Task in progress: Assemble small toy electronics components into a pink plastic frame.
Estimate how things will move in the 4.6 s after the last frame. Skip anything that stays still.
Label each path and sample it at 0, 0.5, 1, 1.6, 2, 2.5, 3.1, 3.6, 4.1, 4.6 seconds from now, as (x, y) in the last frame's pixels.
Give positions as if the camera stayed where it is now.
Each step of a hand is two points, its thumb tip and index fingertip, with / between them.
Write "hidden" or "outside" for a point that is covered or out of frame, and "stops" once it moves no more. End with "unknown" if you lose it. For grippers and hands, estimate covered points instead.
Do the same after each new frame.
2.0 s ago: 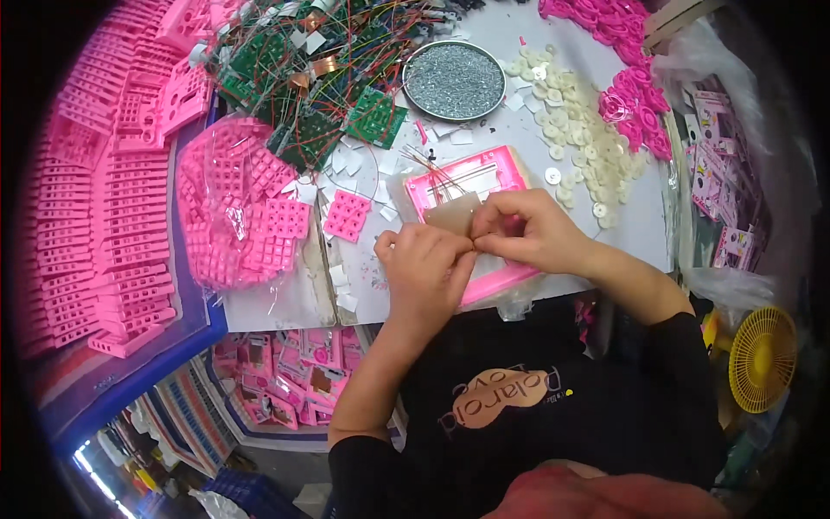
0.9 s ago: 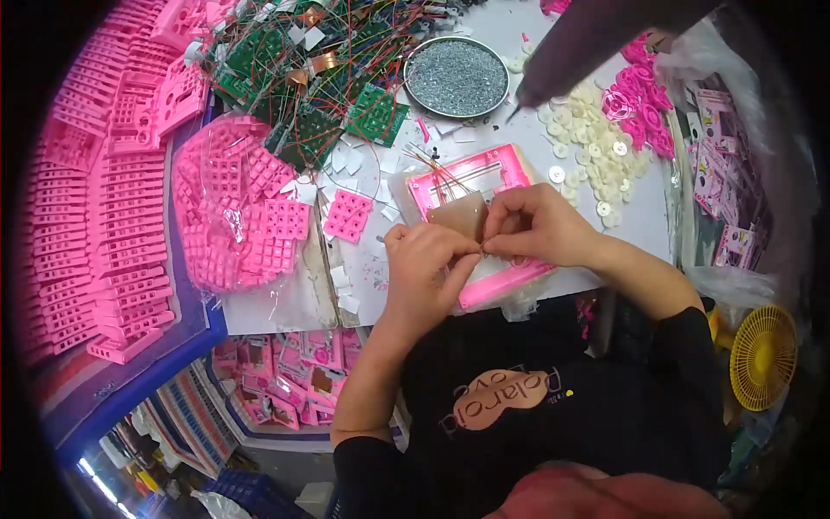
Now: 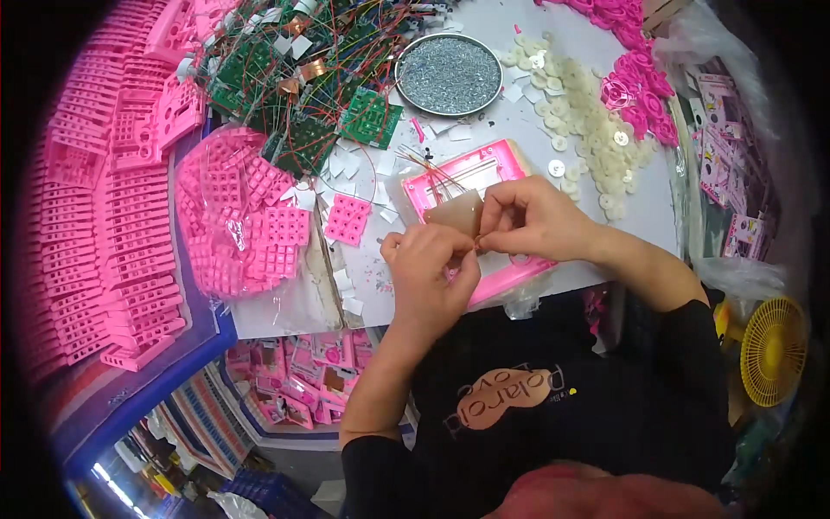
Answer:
left hand: (468, 256)/(468, 253) (468, 257)/(465, 254) (468, 256)/(465, 253) (476, 258)/(474, 259) (463, 251)/(464, 248) (467, 275)/(472, 260) (418, 294)/(414, 285) (446, 225)/(445, 228) (441, 244)/(441, 238) (491, 274)/(490, 266)
right hand: (484, 246)/(489, 235) (486, 254)/(480, 240) (488, 255)/(483, 239) (493, 256)/(488, 246) (491, 282)/(481, 271) (502, 283)/(491, 275) (496, 283)/(479, 268) (503, 297)/(474, 269) (507, 296)/(483, 276) (519, 280)/(503, 248)

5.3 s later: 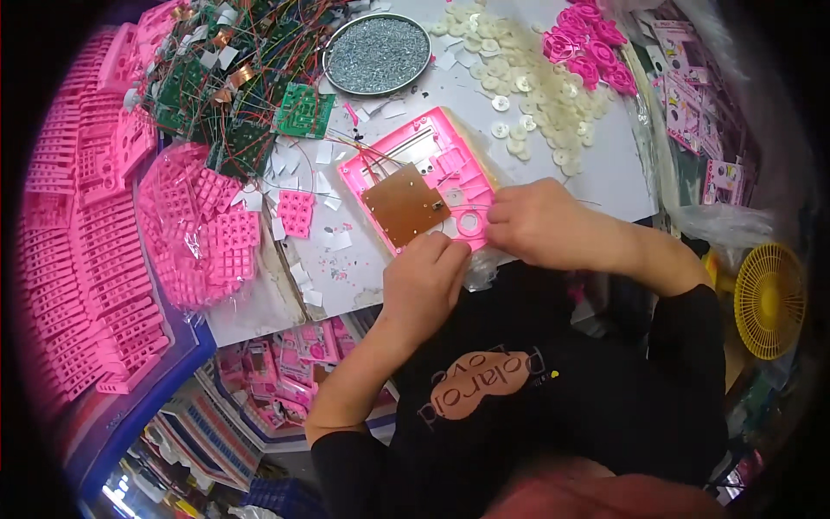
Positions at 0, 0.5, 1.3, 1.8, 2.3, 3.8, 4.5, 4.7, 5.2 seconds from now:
left hand: (461, 260)/(465, 249) (461, 272)/(494, 239) (381, 160)/(356, 149) (369, 158)/(362, 144) (373, 172)/(366, 169) (427, 175)/(420, 167) (413, 164)/(402, 160) (413, 163)/(402, 159) (409, 148)/(401, 148)
right hand: (499, 246)/(502, 239) (513, 239)/(501, 226) (403, 160)/(409, 150) (413, 158)/(392, 152) (390, 135)/(381, 128) (458, 191)/(451, 183) (446, 182)/(443, 169) (451, 185)/(445, 175) (441, 185)/(431, 172)

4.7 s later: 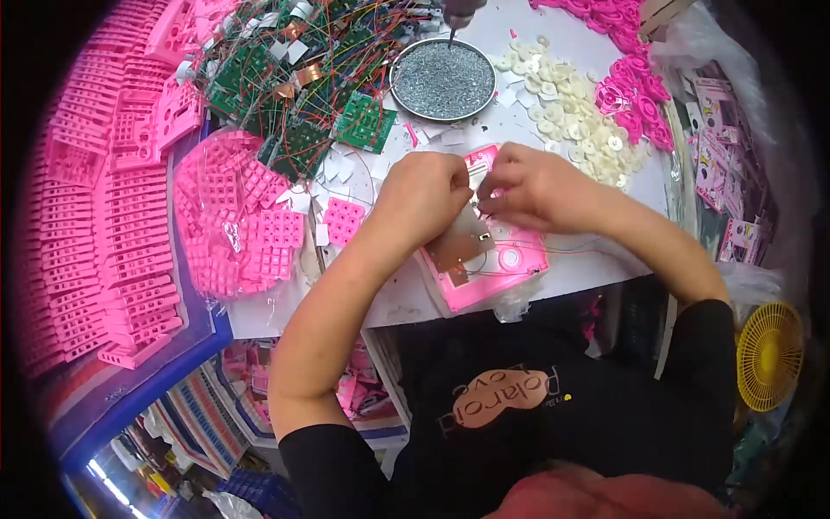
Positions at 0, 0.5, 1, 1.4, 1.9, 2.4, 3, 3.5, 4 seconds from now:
left hand: (465, 192)/(455, 186) (463, 177)/(454, 175) (422, 173)/(411, 169) (445, 197)/(438, 194) (437, 196)/(429, 195) (442, 202)/(437, 199) (442, 204)/(434, 205) (445, 205)/(437, 206) (454, 214)/(450, 208)
right hand: (499, 219)/(494, 209) (489, 218)/(482, 205) (498, 202)/(492, 186) (458, 181)/(458, 172) (503, 192)/(494, 185) (490, 205)/(491, 194) (504, 223)/(491, 211) (507, 212)/(500, 205) (479, 229)/(453, 195)

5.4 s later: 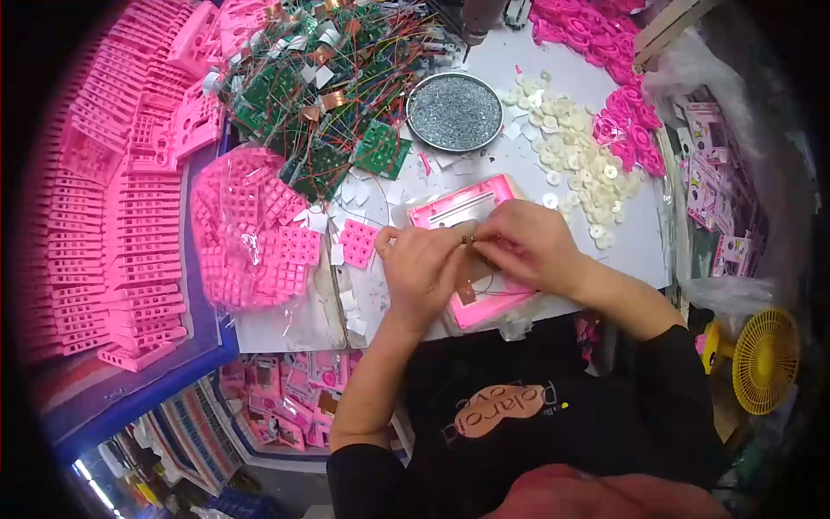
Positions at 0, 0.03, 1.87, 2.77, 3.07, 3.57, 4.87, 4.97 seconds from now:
black and gray plastic insert: hidden hidden (472, 247) (470, 252) (463, 256) (464, 262) (491, 240) (489, 241)
dark electric screwdriver: (481, 13) (481, 13) (481, 13) (481, 13) (481, 13) (481, 13) (660, 118) (655, 177)
left hand: (458, 247)/(461, 235) (457, 246)/(460, 236) (445, 239)/(444, 235) (445, 250)/(450, 240) (447, 253)/(446, 240) (457, 248)/(450, 245) (477, 204)/(473, 197) (478, 249)/(477, 240)
right hand: (484, 249)/(482, 233) (483, 247)/(484, 233) (487, 237)/(492, 211) (501, 259)/(471, 235) (494, 255)/(476, 242) (498, 269)/(486, 244) (589, 144)/(571, 109) (605, 220)/(583, 176)

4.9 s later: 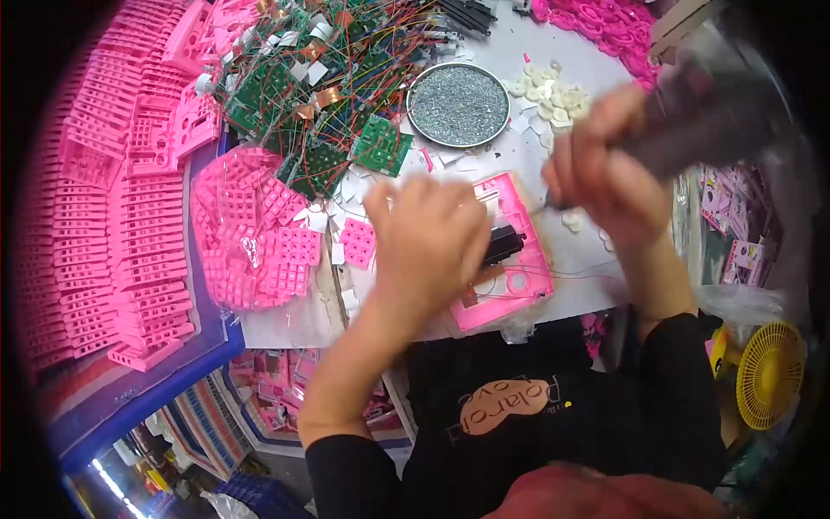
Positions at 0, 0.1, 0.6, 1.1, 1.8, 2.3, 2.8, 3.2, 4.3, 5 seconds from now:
brown-backed circuit board with wires: (467, 256) (464, 256) (451, 260) (451, 255) (450, 256) (453, 256) (454, 261) (466, 259) stops
black and gray plastic insert: (492, 247) (488, 248) (469, 258) (467, 261) (464, 255) (475, 255) (457, 214) (461, 208) stops
dark electric screwdriver: (681, 130) (673, 213) (637, 274) (593, 262) (570, 322) (627, 121) hidden hidden (508, 39) (651, 196)
left hand: (477, 208)/(473, 201) (478, 255)/(476, 246) (477, 271)/(463, 248) (478, 280)/(455, 249) (481, 283)/(461, 253) (474, 289)/(461, 255) (463, 275)/(416, 233) (469, 267)/(443, 222) (464, 109)/(455, 113) (488, 241)/(484, 231)
right hand: (596, 156)/(577, 112) (607, 256)/(587, 198) (535, 319)/(539, 268) (501, 293)/(501, 255) (485, 326)/(489, 298) (516, 286)/(465, 184) (484, 200)/(490, 199) (494, 221)/(488, 197) (441, 119)/(417, 63) (534, 246)/(539, 192)

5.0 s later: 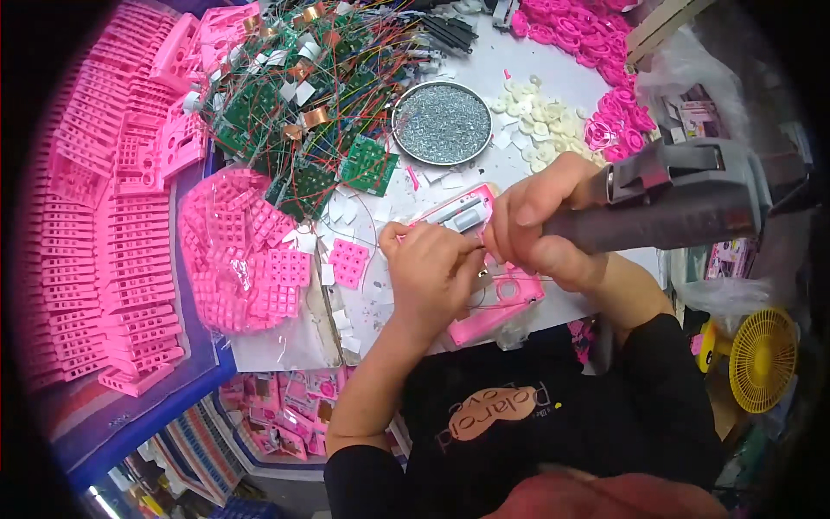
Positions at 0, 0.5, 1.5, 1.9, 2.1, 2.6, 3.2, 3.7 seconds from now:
dark electric screwdriver: (635, 205) (540, 145) hidden hidden (554, 56) stops
magenta plastic ornament: hidden hidden (590, 134) (491, 282) (498, 267) stops
pink plastic toy frame: hidden hidden hidden hidden hidden hidden (65, 166) (58, 277)
left hand: (478, 255)/(474, 245) (462, 235)/(454, 215) (380, 400)/(357, 365) (499, 302)/(489, 265) (501, 315)/(490, 275) (350, 298)/(347, 257) (94, 164)/(88, 176) (89, 215)/(77, 209)
right hand: (528, 256)/(530, 206) (456, 185)/(467, 165) (598, 154)/(600, 148) (516, 280)/(518, 268) (502, 261)/(501, 250) (516, 259)/(501, 243) (568, 250)/(564, 243) (580, 242)/(574, 229)

